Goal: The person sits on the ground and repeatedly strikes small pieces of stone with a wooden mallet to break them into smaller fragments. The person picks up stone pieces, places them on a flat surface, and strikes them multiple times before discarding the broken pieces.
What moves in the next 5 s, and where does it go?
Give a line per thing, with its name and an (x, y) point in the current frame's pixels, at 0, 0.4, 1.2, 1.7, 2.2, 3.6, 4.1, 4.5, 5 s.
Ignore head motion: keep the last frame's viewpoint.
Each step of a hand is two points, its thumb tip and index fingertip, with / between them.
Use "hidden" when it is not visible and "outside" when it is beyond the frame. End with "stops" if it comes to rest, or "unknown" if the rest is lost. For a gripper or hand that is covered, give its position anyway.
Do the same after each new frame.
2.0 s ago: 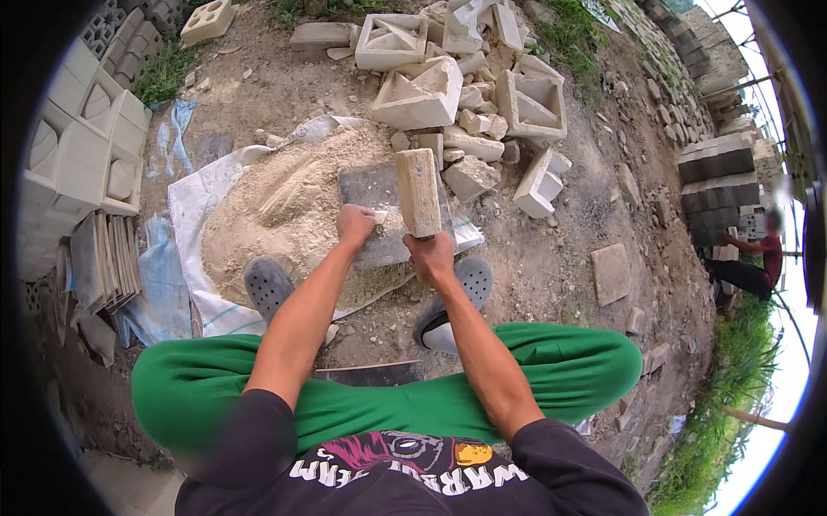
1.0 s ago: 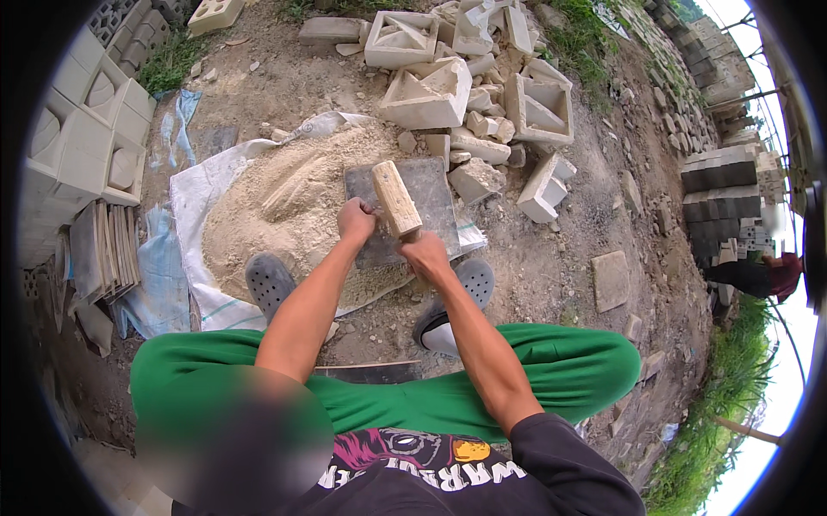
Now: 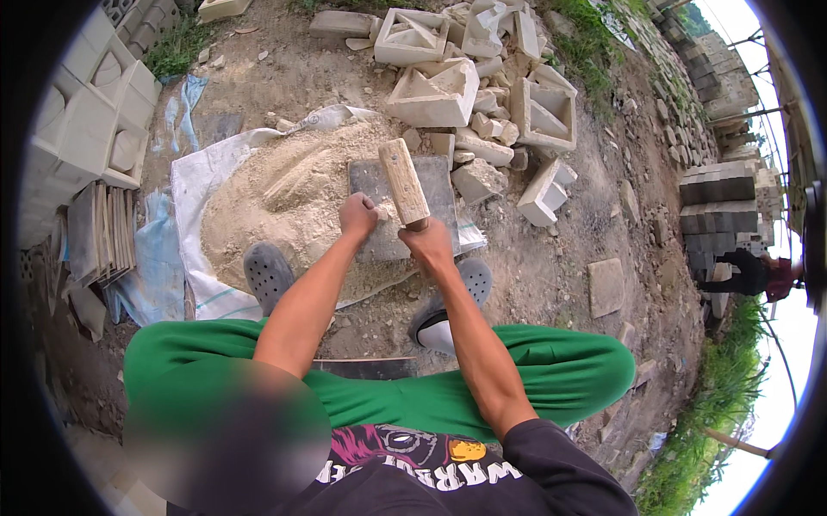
wooden mallet: (407, 190) (404, 200) (413, 210) (410, 207) (438, 203) (416, 181) (410, 192) (404, 203) (419, 201)
small beige stone piece: (384, 210) (380, 208) (387, 207) (386, 207) (400, 204) (382, 212) (383, 209) hidden hidden
left hand: (376, 212)/(369, 210) (374, 212)/(367, 210) (381, 208)/(377, 207) (378, 207)/(374, 204) (391, 205)/(390, 199) (381, 214)/(378, 213) (377, 215)/(375, 215) (377, 216)/(377, 213) (380, 214)/(381, 210)
right hand: (403, 232)/(410, 234) (399, 243)/(406, 246) (411, 248)/(422, 252) (406, 250)/(415, 252) (428, 244)/(432, 247) (407, 229)/(412, 234) (406, 237)/(412, 243) (406, 244)/(416, 248) (416, 242)/(423, 246)

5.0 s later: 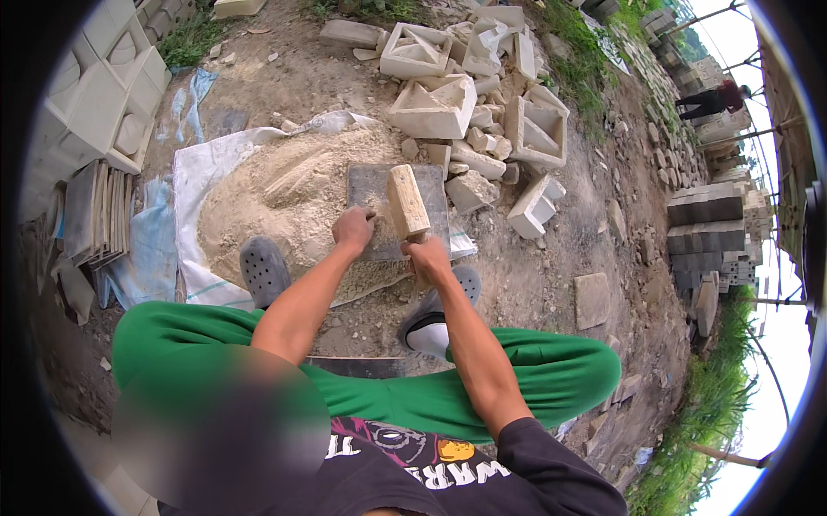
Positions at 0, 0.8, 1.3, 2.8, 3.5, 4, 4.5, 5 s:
wooden mallet: (411, 208) (406, 199) (407, 203) (397, 198) (396, 213) (419, 183) (405, 199) (407, 203)
left hand: (373, 220)/(374, 216) (367, 219)/(361, 201) (374, 227)/(372, 223) (351, 216)/(349, 212) (363, 219)/(361, 215) (377, 216)/(376, 212) (351, 218)/(350, 212) (372, 234)/(369, 227)
right hand: (406, 247)/(412, 252) (400, 240)/(406, 246) (398, 243)/(405, 247) (393, 239)/(400, 245) (394, 248)/(402, 251) (407, 225)/(411, 232) (400, 242)/(406, 250) (402, 246)/(409, 251)

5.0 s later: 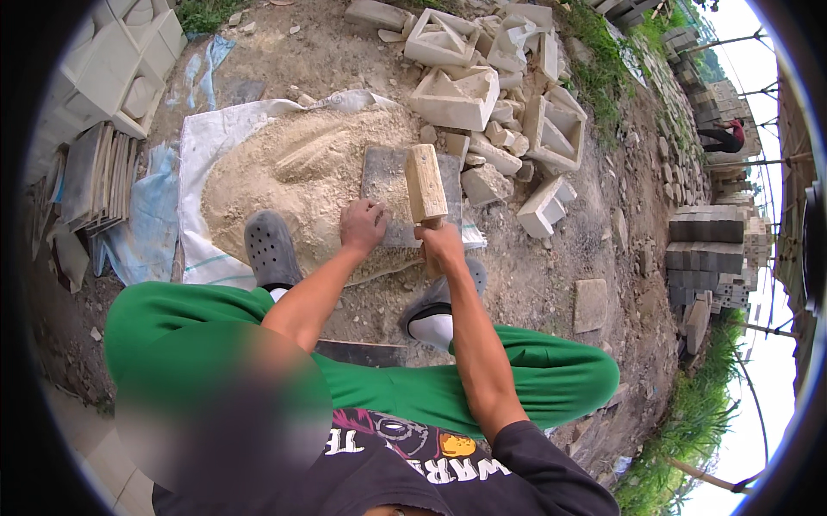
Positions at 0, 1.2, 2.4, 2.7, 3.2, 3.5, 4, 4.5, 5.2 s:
wooden mallet: (426, 190) (419, 196) (496, 242) (496, 248) (466, 230) (422, 215) (355, 218) (344, 233) (423, 232)
dark grey square tile: (407, 199) (407, 199) (411, 206) (418, 205) (389, 185) (344, 166) (319, 162) (342, 154) (405, 201)
left hand: (386, 218)/(383, 210) (368, 203)/(366, 199) (369, 203)/(362, 218) (382, 204)/(377, 218) (349, 190)/(337, 188) (304, 181)/(300, 177) (272, 189)/(279, 185) (287, 180)/(295, 176) (366, 217)/(349, 205)
right hand: (417, 233)/(423, 238) (406, 231)/(412, 235) (475, 273)/(477, 277) (465, 278)/(467, 277) (436, 259)/(438, 262) (394, 252)/(405, 252) (350, 259)/(362, 246) (341, 272)/(349, 255) (404, 268)/(412, 268)

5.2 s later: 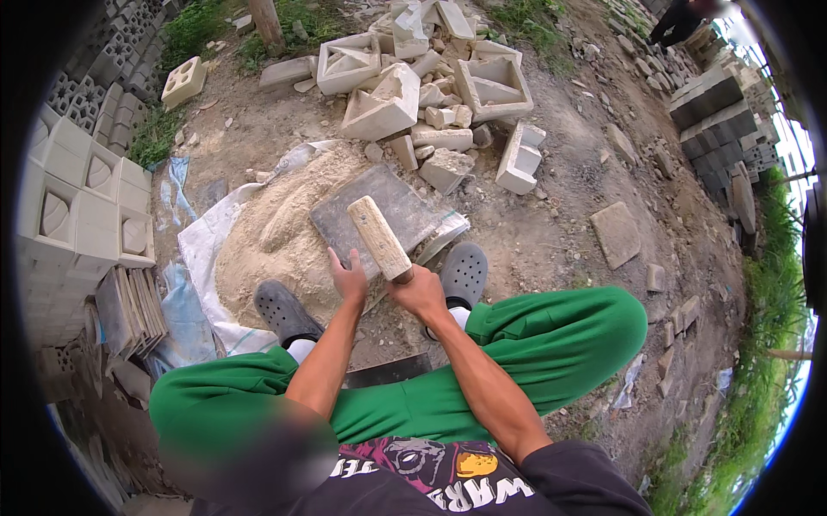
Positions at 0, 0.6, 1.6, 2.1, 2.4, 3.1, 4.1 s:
wooden mallet: (382, 244) (395, 237) (394, 207) stops
left hand: (351, 250)/(334, 247) (352, 217)/(347, 218) (361, 224)/(355, 225) (361, 229)/(352, 226) (362, 232)/(353, 227) (366, 237)/(356, 228) (367, 232)/(358, 223)
right hand: (389, 282)/(401, 278) (398, 277)/(411, 276) (394, 248)/(411, 248) (444, 214)/(461, 211) (459, 107)/(463, 103) (451, 90)/(454, 92) (450, 87)/(456, 94)

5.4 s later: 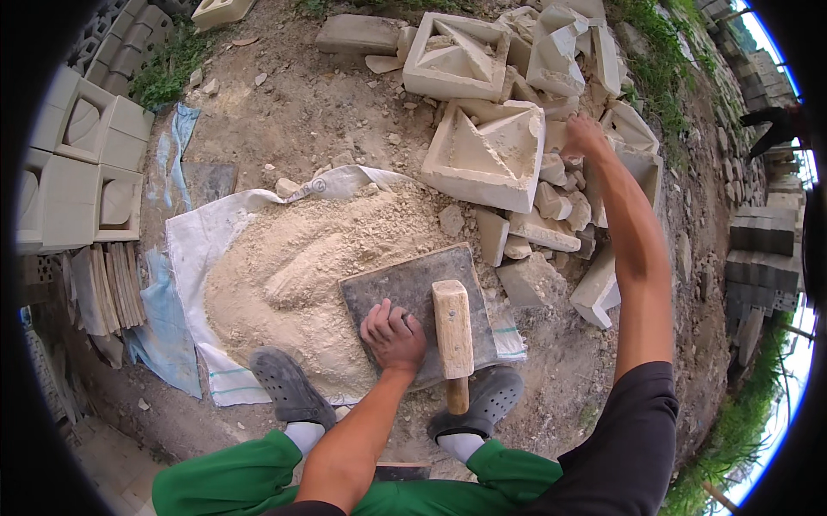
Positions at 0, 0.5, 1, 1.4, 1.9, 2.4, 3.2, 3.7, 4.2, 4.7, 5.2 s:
wooden mallet: (454, 341) (454, 341) (454, 341) (454, 341) (454, 341) (454, 341) (417, 330) (513, 312) (508, 324) (518, 331) (578, 322)
large broken white block piece: (563, 134) (563, 134) (573, 144) (596, 143) (696, 114) (579, 156) (579, 156) (579, 156) (573, 148) (611, 167) (585, 215)
left hand: (409, 319)/(400, 310) (409, 320)/(401, 311) (409, 320)/(400, 311) (410, 317)/(401, 309) (408, 312)/(399, 305) (406, 312)/(397, 305) (409, 313)/(384, 296) (413, 253)/(405, 246) (553, 158)/(546, 137) (608, 159)/(585, 132) (570, 203)/(567, 178)
right hand: (567, 157)/(574, 131) (569, 159)/(581, 130) (574, 168)/(600, 139) (604, 151)/(628, 149) (722, 131)/(703, 128) (571, 218)/(582, 224) (419, 381)/(433, 364) (488, 366)/(487, 359) (486, 375)/(481, 353) (492, 379)/(492, 358) (546, 354)/(552, 344)

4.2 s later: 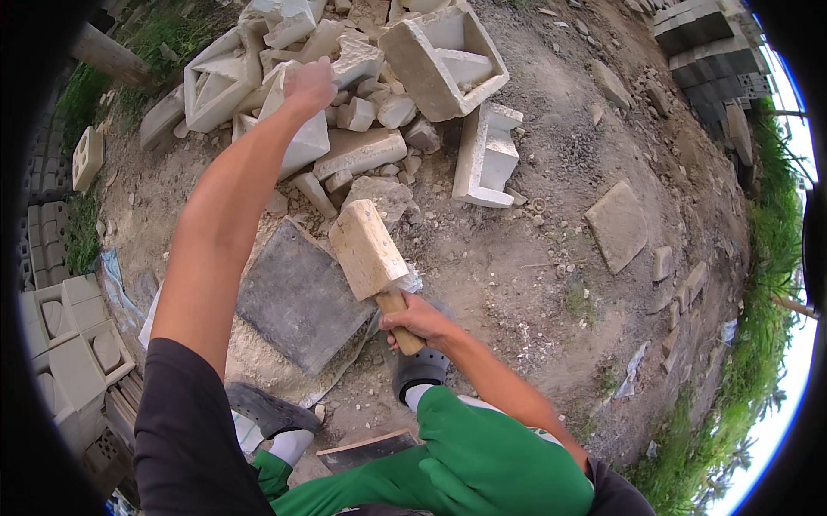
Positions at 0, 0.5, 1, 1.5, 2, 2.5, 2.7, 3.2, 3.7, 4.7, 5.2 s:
wooden mallet: (373, 262) (392, 263) (453, 217) (592, 20) (425, 128) (476, 228) (485, 261) (472, 286) (357, 380) (355, 324) (359, 318)
large broken white block piece: (353, 61) (357, 51) (369, 112) (348, 129) stops
flat white stone fragment: hidden hidden hidden hidden (350, 168) (359, 167) (344, 195) (257, 304) (292, 319) (296, 306) (296, 307)
left hand: (339, 84)/(322, 73) (332, 51)/(312, 48) (336, 116)/(327, 97) (333, 205)/(323, 194) (355, 184)/(325, 169) (370, 176)/(339, 171) (344, 206)/(323, 194) (254, 324)/(242, 298) (300, 339)/(278, 329) (286, 322)/(281, 313) (278, 321)/(279, 314)
right hand: (382, 323)/(380, 301) (396, 323)/(401, 299) (448, 268)/(457, 253) (466, 86)/(480, 87) (435, 198)/(451, 185) (473, 282)/(487, 272) (483, 310)/(496, 294) (530, 319)/(543, 292) (406, 398)/(433, 374) (371, 355)/(390, 343) (372, 353)/(389, 337)

